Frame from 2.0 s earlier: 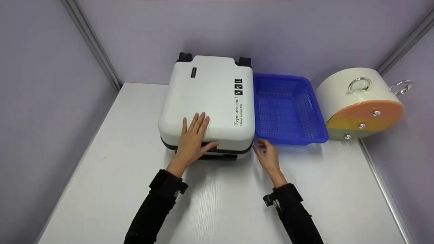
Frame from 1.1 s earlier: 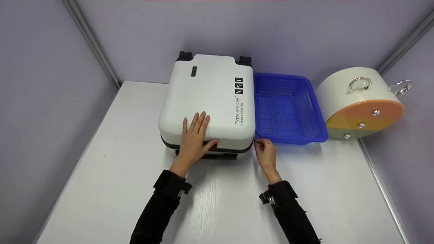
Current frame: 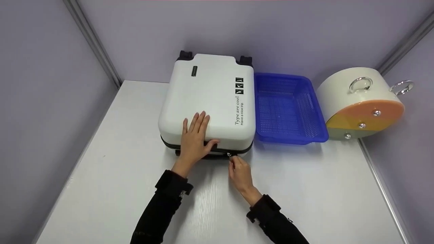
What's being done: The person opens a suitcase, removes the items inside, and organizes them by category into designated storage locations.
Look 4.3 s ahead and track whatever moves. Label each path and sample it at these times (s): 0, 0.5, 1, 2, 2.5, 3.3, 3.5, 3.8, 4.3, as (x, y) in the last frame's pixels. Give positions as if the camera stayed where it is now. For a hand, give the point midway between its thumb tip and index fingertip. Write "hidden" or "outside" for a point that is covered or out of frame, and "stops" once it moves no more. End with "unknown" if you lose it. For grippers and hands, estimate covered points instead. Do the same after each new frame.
left hand: (212, 128) (213, 128) (209, 134) (216, 154) (214, 156) (165, 151) (158, 146) (154, 136) (155, 125)
right hand: (229, 162) (216, 160) (222, 155) (214, 129) stops

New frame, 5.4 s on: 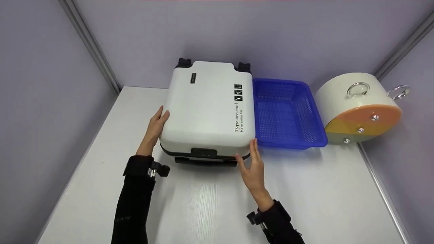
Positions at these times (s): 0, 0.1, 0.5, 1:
left hand: (163, 107) (163, 108) (160, 115) (160, 132)
right hand: (244, 147) (243, 147) (246, 143) (253, 137)

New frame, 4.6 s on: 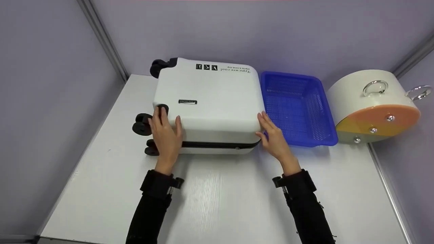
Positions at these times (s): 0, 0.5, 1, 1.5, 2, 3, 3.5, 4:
left hand: (172, 113) (230, 153) (241, 154) (238, 157) (231, 157) (158, 151) (147, 140) (140, 138)

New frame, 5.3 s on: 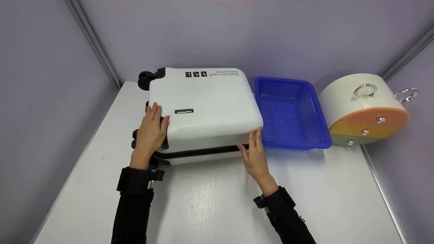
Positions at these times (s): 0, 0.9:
white wheeled suitcase: (203, 115) (192, 117)
left hand: (163, 112) (194, 140)
right hand: (246, 137) (250, 99)

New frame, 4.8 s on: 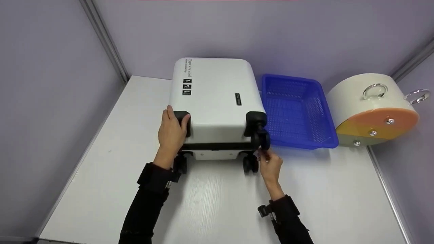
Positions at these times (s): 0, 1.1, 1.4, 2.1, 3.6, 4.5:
left hand: (177, 110) (177, 110) (176, 110) (154, 121) (188, 155) (160, 137)
right hand: (258, 151) (207, 156) (191, 156) (218, 144) (257, 134) (258, 133)

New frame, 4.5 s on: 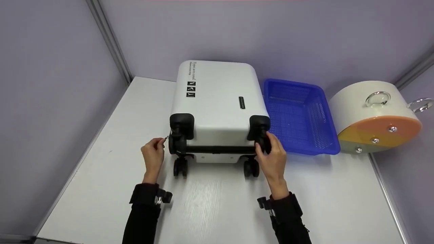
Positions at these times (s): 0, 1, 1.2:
left hand: (163, 139) (158, 121) (177, 119)

